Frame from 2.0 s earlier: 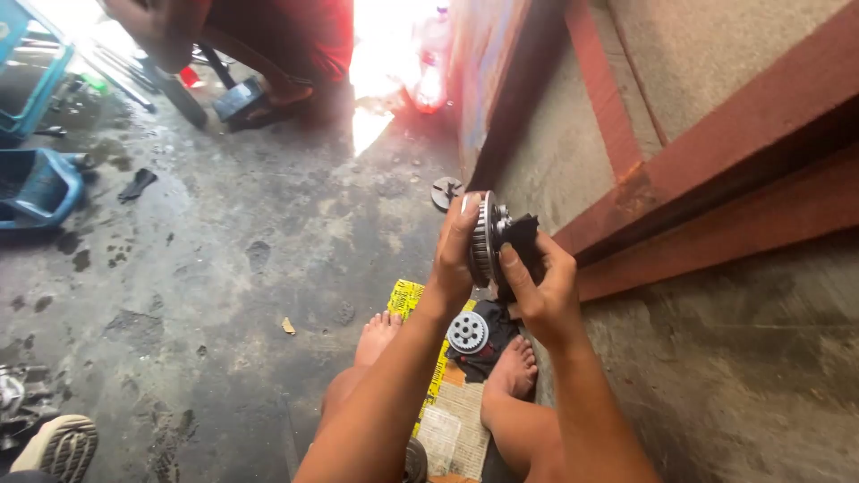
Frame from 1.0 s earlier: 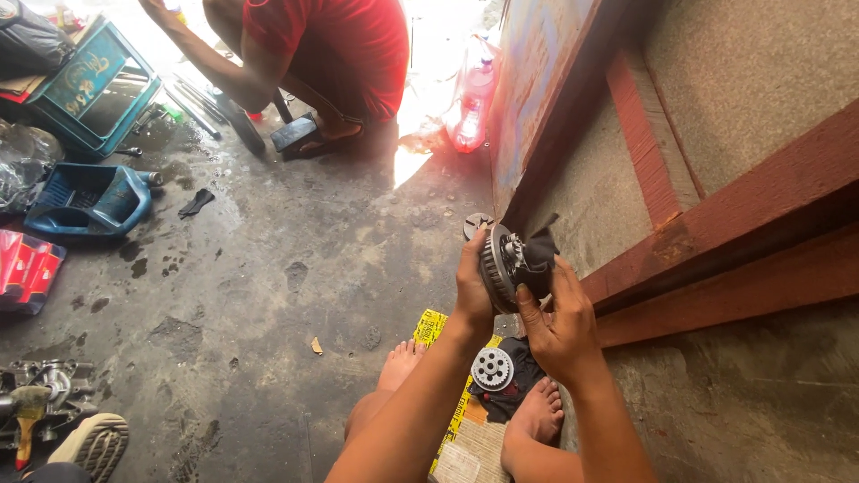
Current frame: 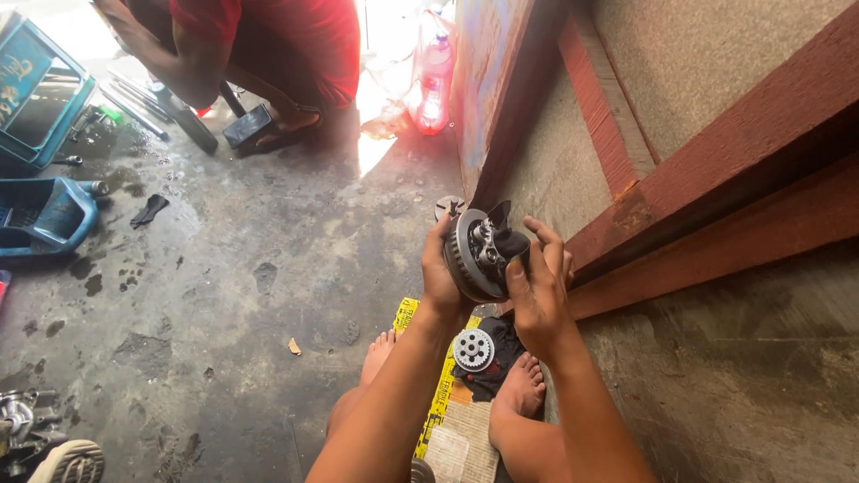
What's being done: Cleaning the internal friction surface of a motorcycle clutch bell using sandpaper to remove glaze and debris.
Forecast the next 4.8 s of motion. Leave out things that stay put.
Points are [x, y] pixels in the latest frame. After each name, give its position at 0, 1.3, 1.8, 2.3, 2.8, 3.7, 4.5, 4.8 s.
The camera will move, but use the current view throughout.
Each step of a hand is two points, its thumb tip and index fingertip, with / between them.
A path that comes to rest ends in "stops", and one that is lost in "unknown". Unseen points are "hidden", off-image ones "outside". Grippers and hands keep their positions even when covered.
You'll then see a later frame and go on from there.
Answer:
black sandpaper piece: [509, 241] [508, 257] [514, 245] [515, 241] [515, 245] [516, 258] [510, 258] [514, 264]
right hand: [512, 261]/[498, 240] [522, 255]/[494, 260] [514, 253]/[499, 250] [517, 249]/[499, 254] [519, 248]/[504, 260] [531, 247]/[518, 276] [528, 246]/[520, 281] [532, 252]/[527, 290]

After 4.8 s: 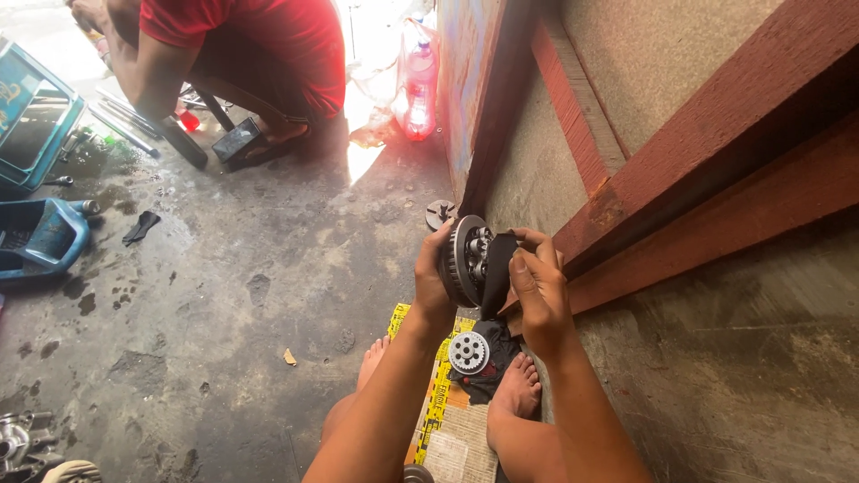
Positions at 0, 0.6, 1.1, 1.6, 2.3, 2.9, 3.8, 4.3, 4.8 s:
black sandpaper piece: [498, 267] [504, 251] [507, 247] [507, 250] [503, 254] [499, 255] [496, 246] [499, 256] [500, 262]
right hand: [515, 254]/[513, 293] [491, 256]/[497, 272] [501, 251]/[495, 272] [510, 248]/[499, 263] [499, 254]/[498, 276] [495, 256]/[497, 273] [492, 257]/[490, 270] [503, 253]/[492, 281] [509, 252]/[503, 295]

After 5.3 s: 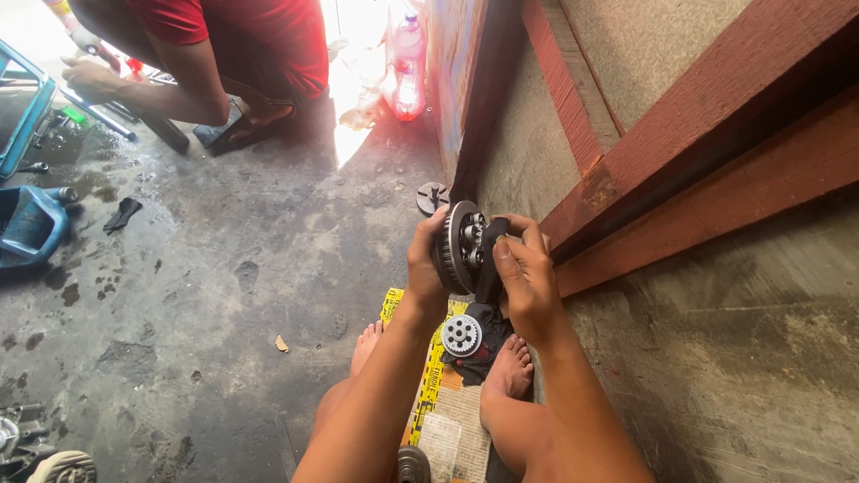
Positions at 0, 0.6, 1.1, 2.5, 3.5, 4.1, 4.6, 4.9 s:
black sandpaper piece: [490, 248] [491, 247] [484, 240] [488, 238] [507, 226] [486, 230] [480, 238] [477, 236]
left hand: [435, 216]/[459, 207] [433, 217]/[457, 208] [424, 208]/[447, 197] [427, 214]/[448, 201] [417, 211]/[445, 208] [422, 213]/[449, 204] [443, 218]/[466, 203] [435, 214]/[457, 202]
right hand: [499, 240]/[485, 276] [500, 236]/[487, 271] [490, 246]/[480, 272] [470, 248]/[474, 257] [495, 233]/[491, 233] [476, 245]/[476, 237] [472, 245]/[480, 230] [468, 244]/[480, 232]

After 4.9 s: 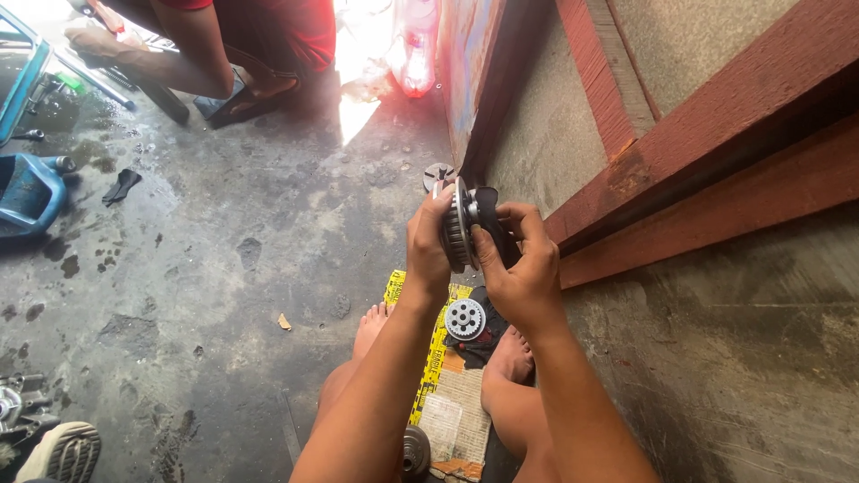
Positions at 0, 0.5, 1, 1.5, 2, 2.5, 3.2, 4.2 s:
round ribbed metal clutch assembly: [460, 225] [452, 225] [447, 216] [458, 224] [459, 220] [459, 234] [499, 218] [494, 231]
black sandpaper piece: [489, 219] [482, 219] [548, 198] [498, 218] [496, 235] [493, 233] [543, 216] [535, 225]
left hand: [445, 194]/[468, 183] [435, 196]/[462, 186] [412, 187]/[440, 177] [446, 197]/[452, 171] [486, 233]/[456, 163] [432, 194]/[466, 195] [537, 241]/[481, 166] [511, 212]/[481, 181]
right hand: [479, 227]/[492, 215] [463, 242]/[482, 209] [571, 200]/[595, 180] [488, 232]/[516, 192] [512, 219]/[512, 188] [461, 245]/[487, 200] [534, 207]/[548, 201] [545, 202]/[556, 203]

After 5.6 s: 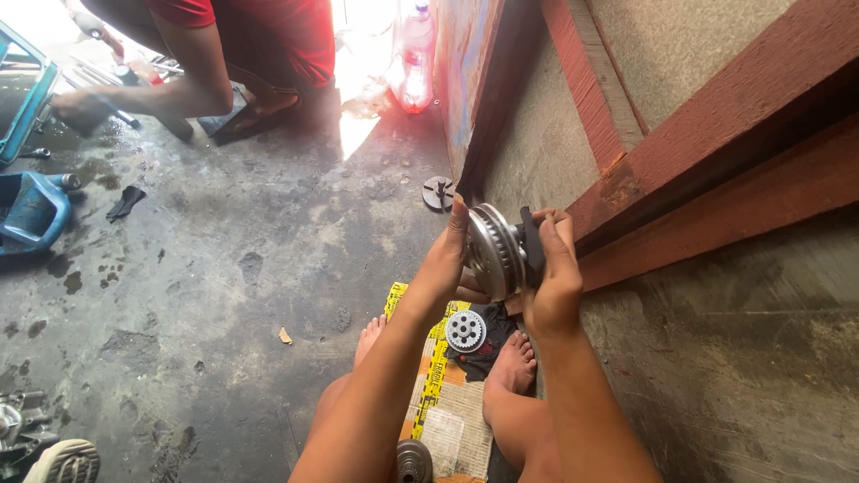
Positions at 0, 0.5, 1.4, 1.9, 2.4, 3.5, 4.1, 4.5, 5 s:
round ribbed metal clutch assembly: [493, 251] [500, 242] [498, 234] [473, 243] [461, 245] stops
black sandpaper piece: [532, 246] [541, 242] [537, 241] [503, 236] [499, 235] [501, 242] stops
left hand: [463, 195]/[476, 220] [513, 222]/[483, 197] [525, 230]/[479, 178] [450, 199]/[467, 206] [436, 202]/[466, 202] [425, 206]/[472, 215] [429, 207]/[474, 212] stops
right hand: [549, 221]/[537, 220] [564, 215]/[548, 214] [573, 216]/[550, 206] [507, 234]/[500, 218] [487, 244]/[488, 224] [478, 256]/[486, 231] stops

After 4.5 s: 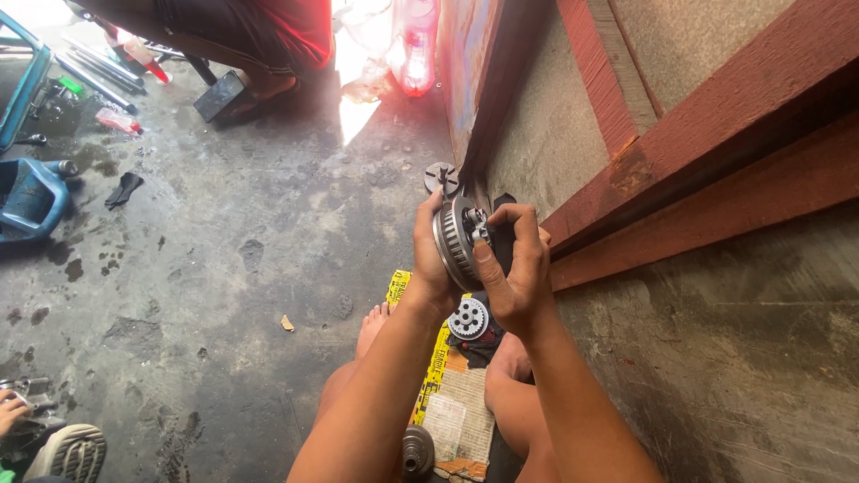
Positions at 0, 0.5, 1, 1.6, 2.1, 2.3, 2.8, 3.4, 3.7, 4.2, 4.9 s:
round ribbed metal clutch assembly: [460, 241] [459, 242] [461, 238] [464, 246] [463, 244] [478, 233] [464, 234] [476, 237] stops
black sandpaper piece: [502, 236] [500, 237] [498, 233] [499, 229] [499, 238] [518, 237] [506, 225] [515, 220] stops
left hand: [431, 198]/[472, 203] [429, 197]/[470, 199] [431, 196]/[471, 200] [451, 196]/[454, 195] [434, 184]/[466, 211] [445, 170]/[463, 193] [431, 180]/[481, 199] [456, 192]/[483, 207] [452, 193]/[477, 203] stops
right hand: [478, 249]/[486, 231] [474, 247]/[483, 227] [468, 244]/[482, 220] [492, 230]/[483, 215] [506, 219]/[492, 209] [532, 212]/[515, 201] [488, 233]/[496, 208] [494, 221]/[498, 207] [505, 218]/[510, 209] [507, 217]/[512, 212] [510, 216]/[517, 214]

